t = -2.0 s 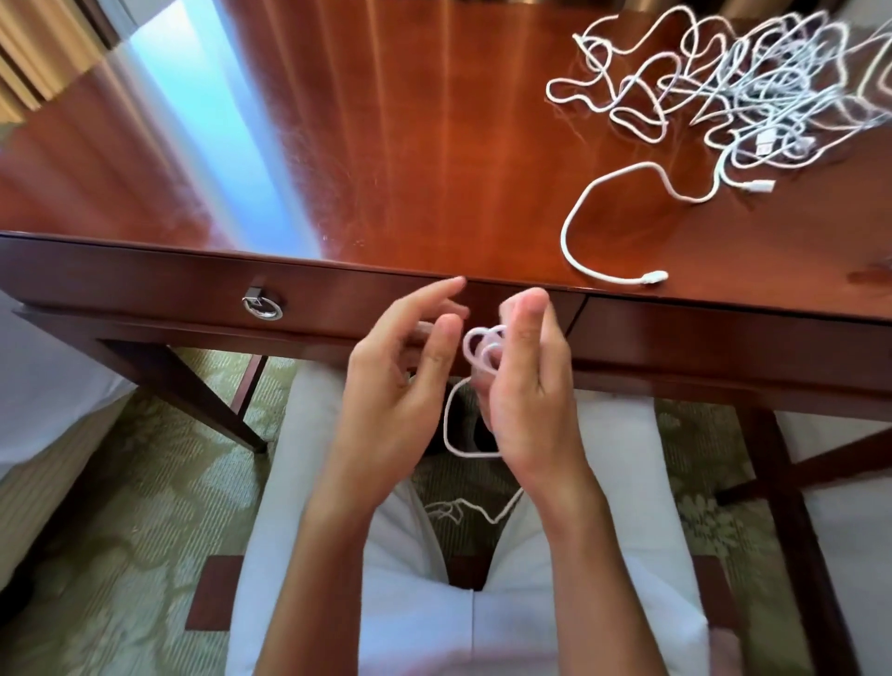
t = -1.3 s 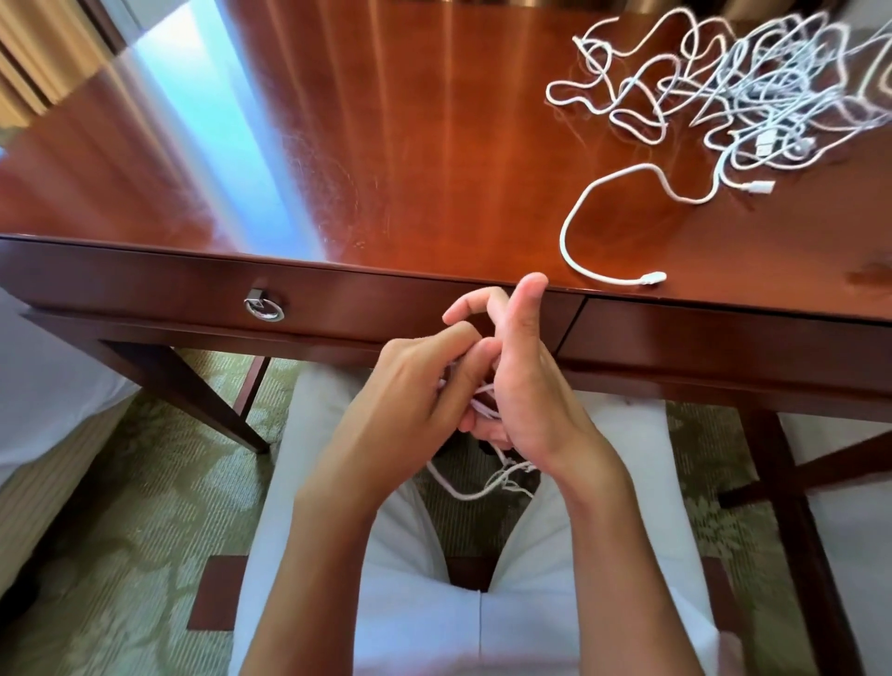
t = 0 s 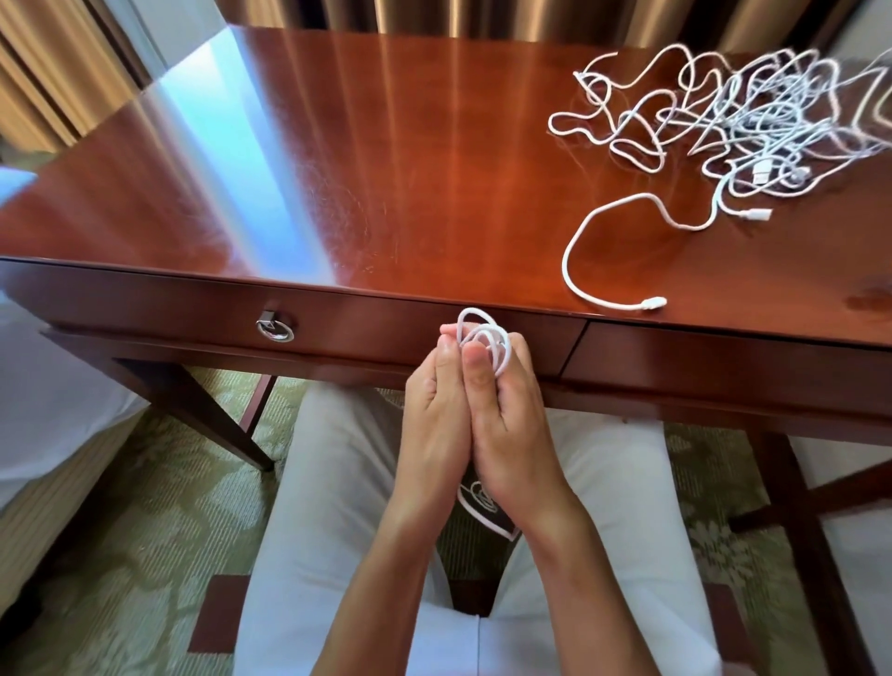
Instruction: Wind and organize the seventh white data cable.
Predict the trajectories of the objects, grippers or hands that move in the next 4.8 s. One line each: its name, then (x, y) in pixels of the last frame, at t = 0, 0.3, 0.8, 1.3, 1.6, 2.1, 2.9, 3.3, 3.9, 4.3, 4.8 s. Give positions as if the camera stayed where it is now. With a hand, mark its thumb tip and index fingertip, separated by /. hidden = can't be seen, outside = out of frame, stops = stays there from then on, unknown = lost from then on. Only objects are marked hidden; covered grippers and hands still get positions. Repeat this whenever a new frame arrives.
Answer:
white data cable: (482, 340) (500, 338) (472, 381) (464, 386) (430, 368) (381, 338) (471, 374) (451, 374) (467, 423) (454, 371) (444, 412)
left hand: (460, 332)/(503, 369) (459, 344)/(496, 349) (460, 307)/(431, 367) (476, 310)/(443, 378) (411, 299)/(389, 370) (350, 281)/(357, 347) (426, 303)/(459, 378) (386, 298)/(420, 355) (428, 316)/(436, 397) (365, 293)/(433, 355) (424, 326)/(420, 378)
right hand: (472, 339)/(440, 334) (493, 322)/(465, 346) (434, 405)/(439, 424) (489, 337)/(482, 431) (488, 356)/(534, 421) (486, 411)/(503, 444) (477, 336)/(475, 369) (446, 409)/(448, 434) (441, 389)/(469, 395) (442, 414)/(434, 425) (454, 417)/(480, 427)

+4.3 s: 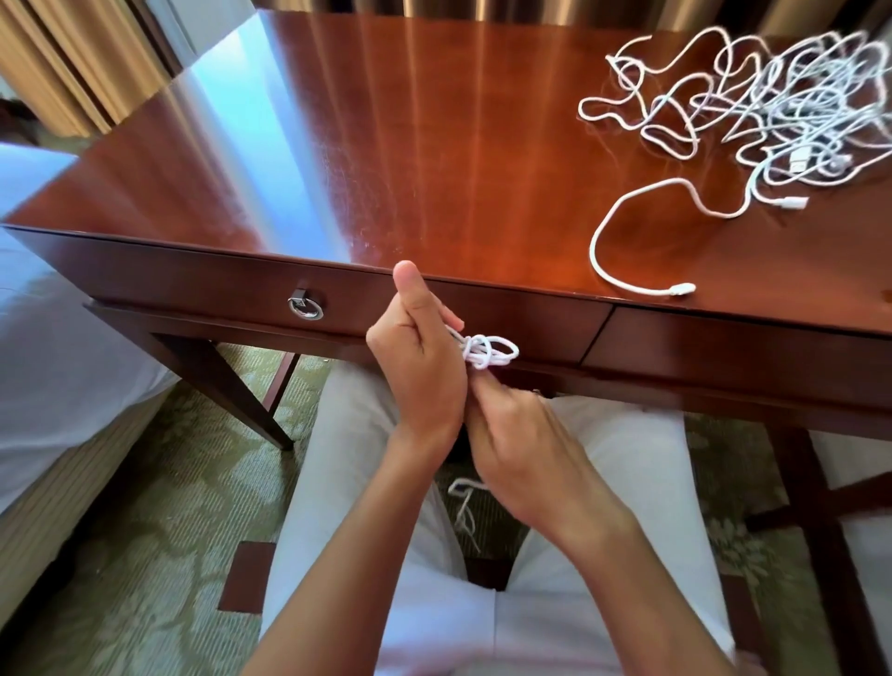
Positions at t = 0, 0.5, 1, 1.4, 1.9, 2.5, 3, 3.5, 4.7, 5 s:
white data cable: (481, 350) (471, 388) (475, 392) (418, 319) (425, 322) (424, 322) (471, 375) (464, 356) (441, 328) (436, 312)
left hand: (398, 271)/(460, 334) (455, 304)/(447, 356) (431, 277)/(459, 368) (348, 260)/(392, 314) (342, 263)/(408, 316) (350, 257)/(407, 317) (434, 277)/(437, 346) (464, 291)/(443, 323) (439, 301)/(439, 322) (399, 300)/(415, 325)
right hand: (467, 391)/(458, 402) (481, 393)/(505, 404) (497, 367)/(458, 376) (480, 426)/(467, 464) (461, 368)/(469, 382) (483, 342)/(491, 373) (467, 340)/(466, 337) (458, 341)/(475, 345) (458, 388)/(429, 385) (437, 367)/(449, 392)

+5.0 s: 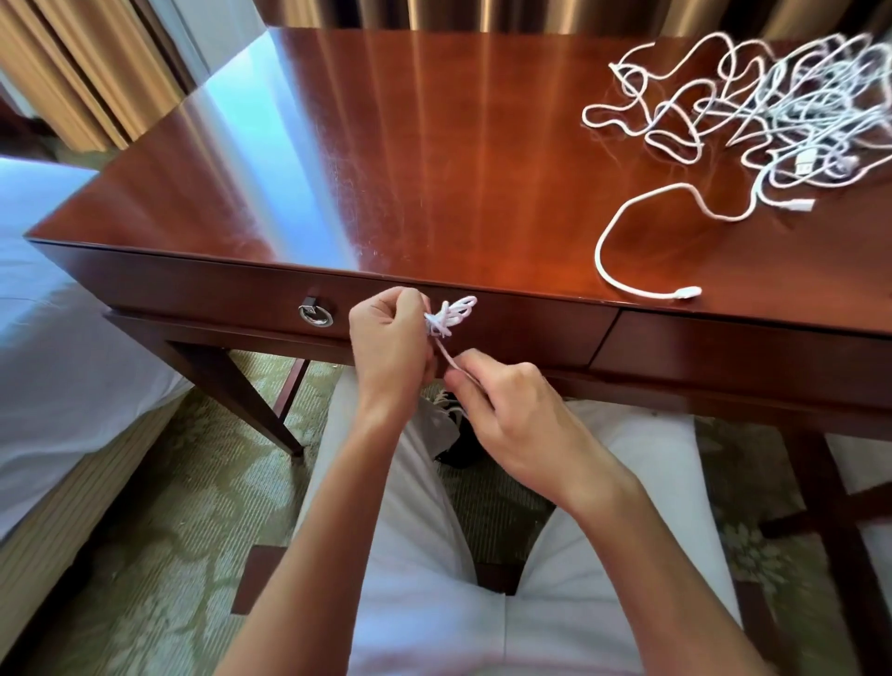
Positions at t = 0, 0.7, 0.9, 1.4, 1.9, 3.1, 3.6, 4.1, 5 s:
white data cable: (443, 318) (487, 347) (466, 330) (479, 361) (471, 340) (480, 360) (488, 359) (462, 361) (448, 344)
left hand: (407, 306)/(423, 331) (441, 279)/(465, 274) (400, 280)/(428, 273) (444, 289)/(459, 296) (421, 299)/(448, 295) (452, 289)/(480, 294) (438, 273)/(466, 276) (423, 289)/(430, 285) (372, 299)/(388, 289)
right hand: (446, 372)/(458, 396) (486, 330)/(471, 323) (463, 371)/(456, 378) (490, 330)/(478, 318) (469, 362)/(473, 369) (469, 367)/(486, 356) (476, 336)/(476, 342) (445, 387)/(455, 401) (451, 395)/(442, 395)

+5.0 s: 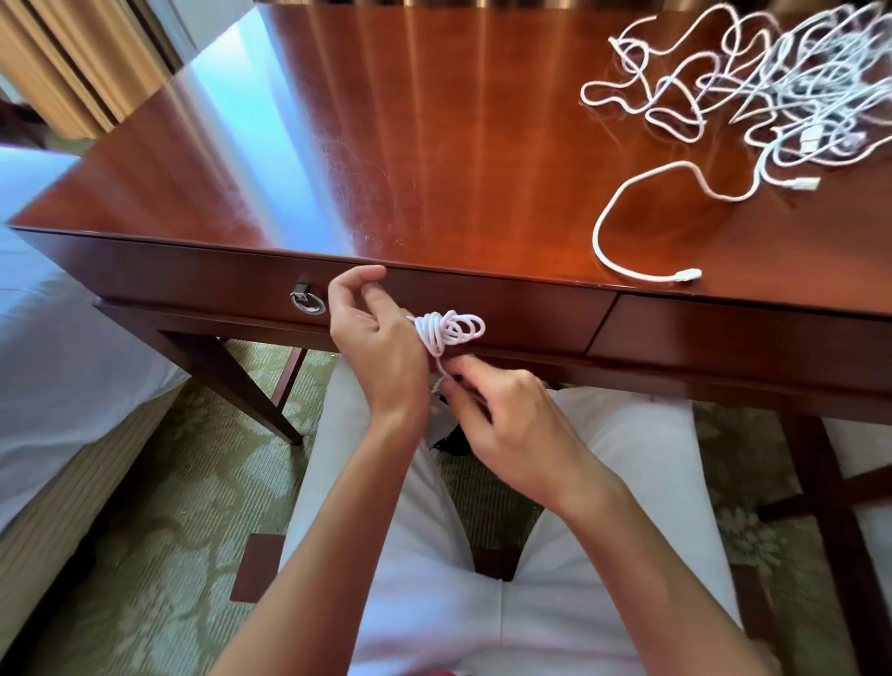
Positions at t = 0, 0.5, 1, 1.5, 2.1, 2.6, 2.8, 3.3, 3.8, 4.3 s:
white data cable: (442, 330) (474, 388) (462, 374) (442, 402) (418, 380) (450, 397) (457, 395) (415, 392) (431, 409) (443, 406)
left hand: (364, 285)/(380, 274) (474, 305)/(479, 291) (475, 313)/(478, 326) (464, 346)/(465, 364) (427, 324)/(430, 340) (461, 340)/(467, 355) (468, 340)/(479, 355) (431, 339)/(434, 353) (447, 364)/(442, 385) (453, 353)/(456, 369)
right hand: (445, 382)/(437, 382) (463, 377)/(478, 370) (481, 351)/(480, 339) (519, 327)/(513, 337) (529, 349)/(536, 347) (468, 358)/(473, 318) (465, 362)/(458, 326) (521, 355)/(523, 374) (488, 381)/(484, 348) (487, 327)/(467, 325)

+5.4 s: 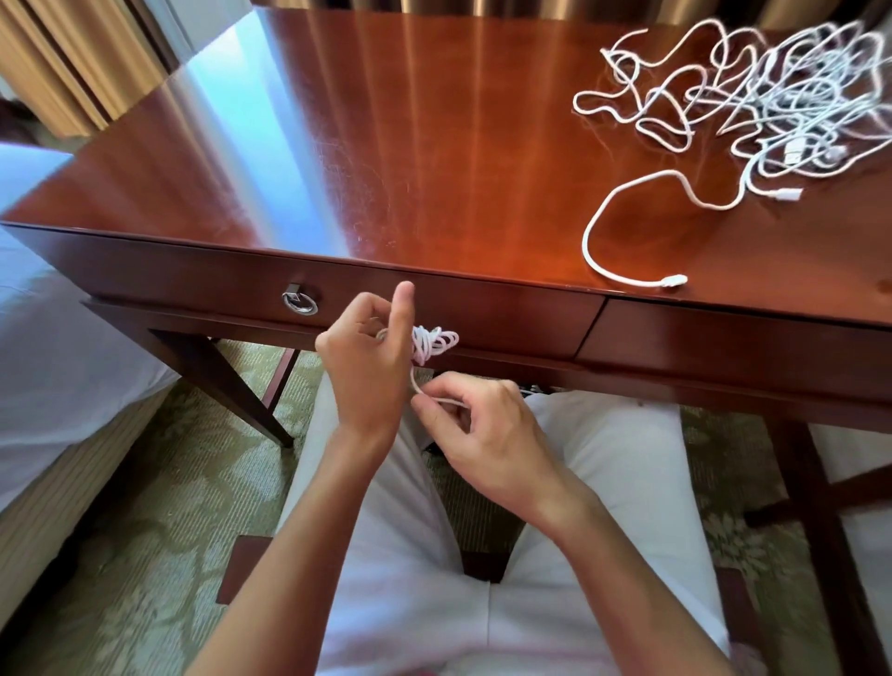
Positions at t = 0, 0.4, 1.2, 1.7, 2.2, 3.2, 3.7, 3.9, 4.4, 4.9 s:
white data cable: (426, 343) (444, 392) (455, 384) (443, 337) (429, 344) (472, 299) (472, 311) (470, 323) (485, 345) (481, 333)
left hand: (401, 282)/(394, 336) (427, 302)/(424, 367) (435, 299)/(414, 354) (384, 265)/(408, 329) (380, 261)/(383, 330) (462, 332)/(470, 268) (455, 324)/(460, 295) (466, 327)/(469, 312) (478, 351)/(480, 340) (471, 331)/(475, 325)
right hand: (415, 394)/(417, 410) (454, 346)/(447, 342) (470, 322)/(466, 318) (463, 358)/(448, 372) (437, 382)/(441, 401) (501, 325)/(495, 345) (468, 360)/(486, 382) (473, 346)/(481, 374) (522, 297)/(514, 351) (505, 312)/(509, 294)

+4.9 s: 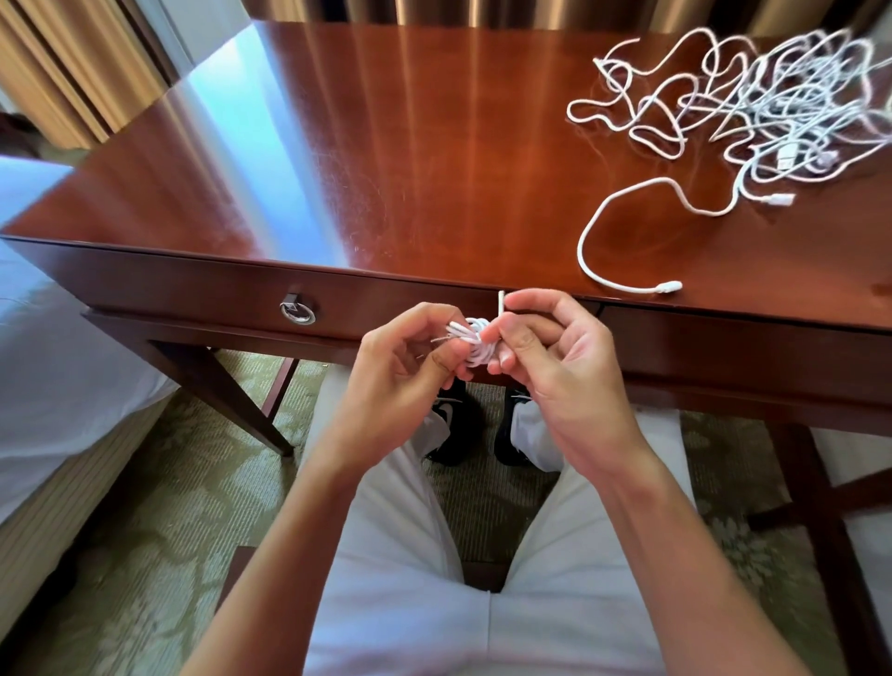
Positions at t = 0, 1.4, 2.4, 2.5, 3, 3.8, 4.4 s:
white data cable: (477, 342) (477, 305) (500, 300) (500, 292) (556, 297) outside outside
left hand: (467, 339)/(471, 334) (458, 285)/(472, 279) (444, 278)/(452, 288) (439, 274)/(448, 287) (492, 250)/(509, 262) outside (884, 226)/(886, 180)
right hand: (501, 321)/(504, 303) (481, 303)/(475, 289) (491, 295)/(498, 292) (506, 289)/(504, 284) (589, 276)/(576, 272) outside outside

